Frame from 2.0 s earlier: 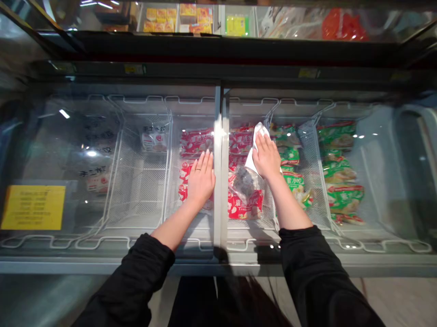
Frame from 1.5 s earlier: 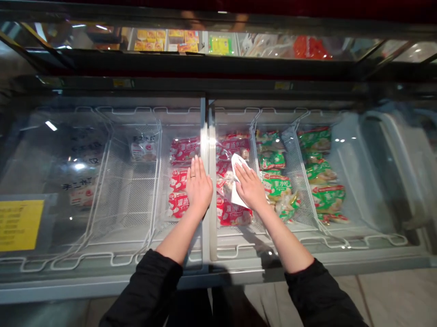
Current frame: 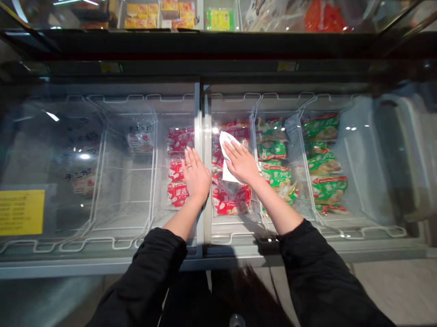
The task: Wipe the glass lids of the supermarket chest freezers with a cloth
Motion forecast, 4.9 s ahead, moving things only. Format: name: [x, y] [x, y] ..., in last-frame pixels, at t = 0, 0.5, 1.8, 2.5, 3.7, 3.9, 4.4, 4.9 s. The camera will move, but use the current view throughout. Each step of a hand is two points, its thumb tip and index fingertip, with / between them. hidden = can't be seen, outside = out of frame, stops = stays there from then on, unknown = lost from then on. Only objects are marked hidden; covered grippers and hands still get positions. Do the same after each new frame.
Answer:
white cloth: [231, 155] [233, 163] [264, 212] [249, 218] [267, 216] [247, 233] [275, 233] [289, 220]
left hand: [206, 166]/[197, 150] [205, 168]/[197, 151] [212, 223]/[216, 205] [213, 230]/[216, 212] [215, 233]/[216, 216] [220, 235]/[220, 217] [266, 237]/[261, 220] [270, 234]/[265, 217]
right hand: [231, 159]/[226, 144] [233, 169]/[235, 152] [259, 216]/[260, 197] [246, 221]/[251, 204] [262, 220]/[273, 205] [246, 240]/[241, 221] [275, 240]/[268, 223] [287, 227]/[285, 209]

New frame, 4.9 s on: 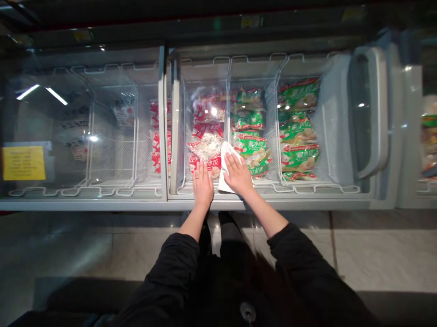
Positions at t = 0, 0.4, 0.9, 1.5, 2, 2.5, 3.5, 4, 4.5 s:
white cloth: [228, 166] [243, 143] [237, 129] [230, 118] [232, 113] [234, 108] [238, 112] [252, 100] [263, 103]
left hand: [212, 177]/[209, 164] [211, 176]/[209, 162] [210, 176]/[208, 160] [208, 170]/[206, 154] [211, 114]/[211, 100] stops
right hand: [227, 172]/[225, 157] [240, 147]/[245, 129] [235, 132]/[239, 115] [229, 119]/[233, 103] [230, 114]/[233, 99] [232, 112]/[229, 97] [237, 116]/[234, 101] [248, 100]/[255, 85] [259, 105]/[264, 89]

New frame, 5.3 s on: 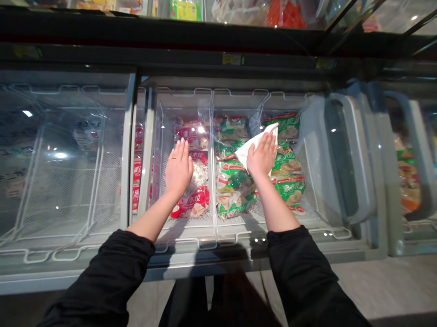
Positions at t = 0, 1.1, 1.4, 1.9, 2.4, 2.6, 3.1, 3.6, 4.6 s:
white cloth: [257, 147] [232, 205] [271, 198] [233, 247] [272, 250] [250, 286] [169, 302] [253, 294] hidden
left hand: [193, 159]/[192, 143] [195, 161]/[192, 145] [200, 199]/[196, 182] [214, 252]/[209, 230] [214, 256]/[208, 233] [206, 261]/[205, 238] [135, 321]/[141, 287] [175, 325]/[182, 293] [303, 313]/[303, 284]
right hand: [255, 145]/[268, 132] [232, 213]/[228, 196] [269, 199]/[278, 182] [237, 253]/[223, 239] [279, 266]/[265, 245] [244, 305]/[234, 281] outside/[149, 308] [242, 309]/[243, 281] unknown

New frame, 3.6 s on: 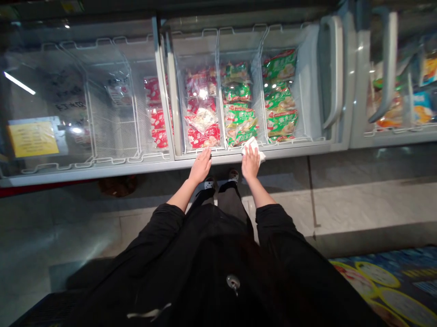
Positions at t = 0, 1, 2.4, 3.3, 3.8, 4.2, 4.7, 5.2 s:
white cloth: [252, 150] hidden [287, 146] [248, 139] [243, 135] [254, 129] [258, 117] [260, 110]
left hand: [211, 161]/[212, 150] [279, 154]/[281, 143] [286, 145]/[286, 137] [263, 148]/[261, 139] [256, 143]/[255, 133] [265, 137]/[265, 129] [267, 128]/[271, 117] [268, 122]/[272, 110]

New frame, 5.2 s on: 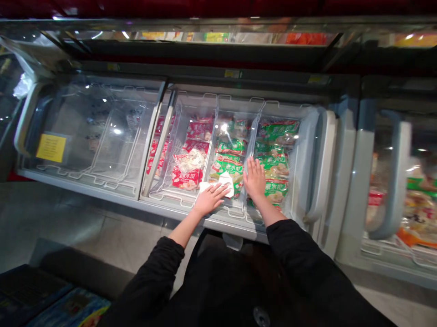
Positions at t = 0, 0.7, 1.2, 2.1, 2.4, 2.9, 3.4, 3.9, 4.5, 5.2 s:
white cloth: [219, 186] [207, 143] [203, 134] [236, 122] [232, 119] [228, 131] [236, 139] [250, 140] [266, 148] [246, 134]
left hand: [224, 201]/[231, 190] [215, 155]/[217, 145] [213, 143]/[213, 134] [243, 133]/[244, 123] [239, 130]/[243, 121] [232, 144]/[237, 135] [236, 151]/[245, 145] [253, 152]/[261, 145] [265, 160]/[276, 153] [250, 148]/[254, 138]
right hand: [246, 172]/[249, 160] [249, 171]/[249, 158] [250, 170]/[249, 157] [260, 155]/[260, 141] [259, 155]/[260, 141] [259, 156]/[260, 143] [262, 156]/[263, 143] [273, 162]/[272, 148] [287, 164]/[296, 151] [283, 165]/[284, 152]

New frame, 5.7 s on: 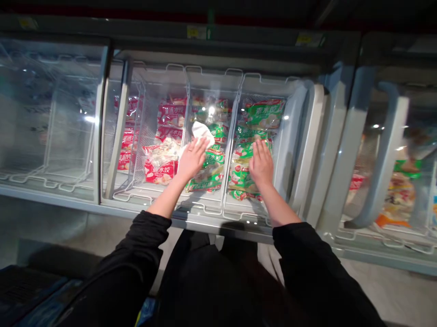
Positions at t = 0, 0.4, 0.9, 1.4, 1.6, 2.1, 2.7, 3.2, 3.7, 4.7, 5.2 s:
white cloth: [200, 138] [219, 161] [215, 171] [202, 186] [200, 212] [208, 221] [232, 226] [238, 207] [246, 191] [246, 133] [261, 132]
left hand: [207, 154]/[212, 141] [222, 179]/[230, 167] [217, 187]/[223, 173] [209, 201]/[212, 188] [204, 230]/[211, 216] [212, 239]/[218, 225] [231, 242]/[242, 232] [242, 226]/[251, 214] [252, 207]/[258, 194] [256, 149]/[260, 135] [267, 148]/[276, 136]
right hand: [256, 159]/[255, 144] [253, 160]/[251, 144] [253, 161]/[253, 148] [237, 191]/[240, 177] [236, 197]/[239, 182] [239, 197]/[241, 182] [254, 196]/[254, 182] [258, 195]/[257, 181] [268, 185]/[267, 170] [269, 173]/[266, 157] [271, 171]/[266, 154]

